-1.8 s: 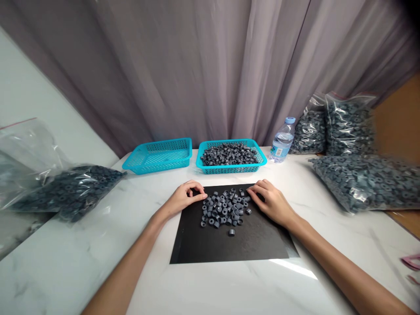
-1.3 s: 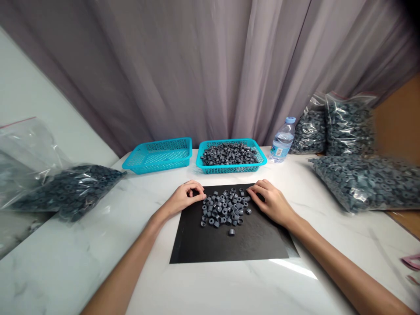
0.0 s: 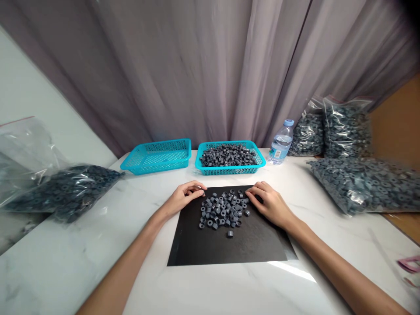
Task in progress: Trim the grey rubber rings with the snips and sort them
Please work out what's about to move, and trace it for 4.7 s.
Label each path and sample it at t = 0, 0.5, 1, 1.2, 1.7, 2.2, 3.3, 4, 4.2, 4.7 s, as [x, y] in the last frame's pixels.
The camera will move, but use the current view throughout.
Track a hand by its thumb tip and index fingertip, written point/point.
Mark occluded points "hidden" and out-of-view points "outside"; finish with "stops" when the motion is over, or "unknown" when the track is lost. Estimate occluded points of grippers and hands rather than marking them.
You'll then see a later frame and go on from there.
left hand: [205, 191]/[204, 191] [206, 192]/[207, 193] [208, 195]/[207, 194] [207, 197]/[207, 194] [208, 193]/[207, 195] [208, 197]/[207, 194] [224, 196]/[225, 191] [251, 215]/[251, 207] [251, 216]/[250, 206] [249, 212]/[244, 206]

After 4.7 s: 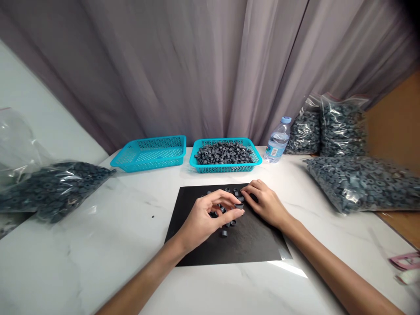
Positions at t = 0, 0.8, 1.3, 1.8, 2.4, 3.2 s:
grey rubber ring: hidden [241, 204] [247, 211] stops
left hand: [243, 212]/[238, 206] [238, 207]/[241, 204] [246, 208]/[253, 207] [237, 199]/[253, 205] [247, 212]/[255, 206] [249, 214]/[253, 210]

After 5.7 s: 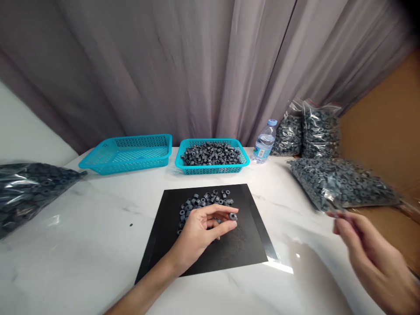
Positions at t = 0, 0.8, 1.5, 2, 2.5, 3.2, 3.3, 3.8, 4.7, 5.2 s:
pink-handled snips: [343, 216] [269, 227] [268, 228] [267, 228] [268, 228] [268, 230] [268, 230] [269, 231] [277, 228] [279, 223]
grey rubber ring: [233, 216] [240, 219] [245, 225] [247, 227] [248, 229] [249, 230] [249, 230] [249, 232] [249, 234] [251, 235]
left hand: [238, 224]/[238, 214] [245, 222]/[239, 219] [250, 232]/[249, 224] [250, 234]/[251, 224] [252, 236]/[253, 226] [255, 236]/[256, 228] [254, 237]/[256, 229] [255, 238]/[258, 231] stops
right hand: [341, 227]/[334, 223] [267, 238]/[257, 212] [268, 237]/[259, 215] [271, 238]/[260, 216] [271, 239]/[263, 215] [273, 238]/[264, 217] [273, 238]/[264, 218] [273, 239]/[264, 219] [280, 235]/[267, 216] [274, 234]/[265, 217]

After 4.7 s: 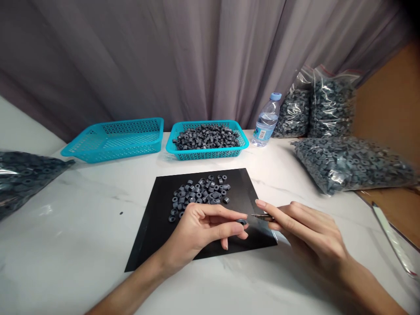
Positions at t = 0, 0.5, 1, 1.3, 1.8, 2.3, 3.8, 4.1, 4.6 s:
pink-handled snips: [272, 219] [275, 212] [277, 208] [287, 199] [283, 194] [264, 191] [260, 204] [256, 209] [255, 208]
grey rubber ring: [241, 222] [244, 222] [248, 229] [248, 228] [247, 226] [234, 211] stops
left hand: [245, 227]/[250, 221] [247, 229]/[251, 217] [252, 234]/[254, 226] [251, 233]/[253, 224] [250, 233]/[252, 222] [236, 217]/[239, 208] [239, 223]/[238, 212] stops
right hand: [277, 221]/[262, 202] [270, 221]/[261, 203] [265, 211]/[266, 207] [275, 199]/[278, 204] [278, 195]/[274, 190] [263, 194]/[261, 188] [268, 209]/[255, 194] [266, 211]/[252, 198] [265, 211]/[251, 195]

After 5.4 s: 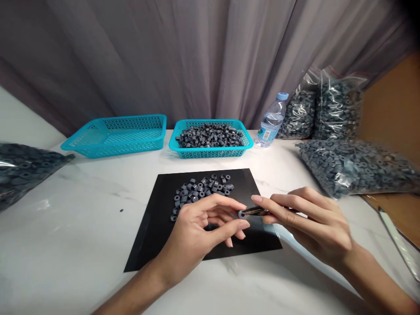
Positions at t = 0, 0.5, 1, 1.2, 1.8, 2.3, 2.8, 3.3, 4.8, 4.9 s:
pink-handled snips: [262, 211] [263, 212] [263, 212] [263, 212] [266, 204] [255, 188] [249, 191] [246, 190] [250, 187] [249, 187]
grey rubber ring: [241, 214] [242, 214] [243, 215] [243, 215] [243, 214] [237, 205] hidden hidden [95, 147] [95, 147]
left hand: [248, 225]/[246, 212] [250, 226]/[246, 213] [249, 229]/[248, 214] [250, 228]/[248, 213] [245, 224]/[246, 210] [236, 211]/[241, 200] [196, 178]/[196, 174] [135, 132]/[136, 133] [224, 198]/[228, 202] [216, 203]/[223, 207]
right hand: [272, 213]/[262, 194] [274, 214]/[263, 195] [273, 216]/[262, 196] [273, 216]/[262, 197] [275, 206]/[264, 191] [257, 194]/[249, 180] [252, 192]/[244, 186] [249, 193]/[239, 182] [253, 192]/[242, 177] [253, 192]/[242, 178]

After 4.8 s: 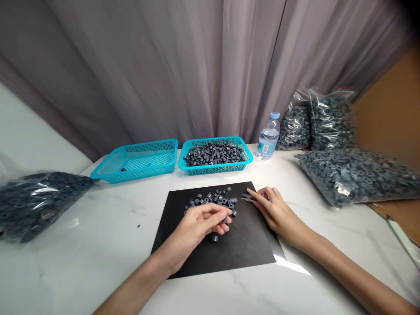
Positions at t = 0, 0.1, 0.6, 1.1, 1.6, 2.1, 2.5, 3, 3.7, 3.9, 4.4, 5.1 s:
grey rubber ring: [224, 220] [222, 223] [224, 224] [225, 226] [220, 221] [219, 223] [220, 223] [220, 226] [218, 230] [218, 230] [224, 229] [226, 242]
left hand: [228, 211]/[233, 214] [222, 216]/[229, 220] [213, 214]/[227, 216] [223, 227]/[230, 219] [221, 225]/[218, 220] [216, 223]/[220, 218] [217, 221]/[223, 215] [219, 224]/[227, 220] [222, 227]/[227, 225] [221, 227]/[225, 225] [222, 227]/[228, 222] [225, 250]/[221, 229]

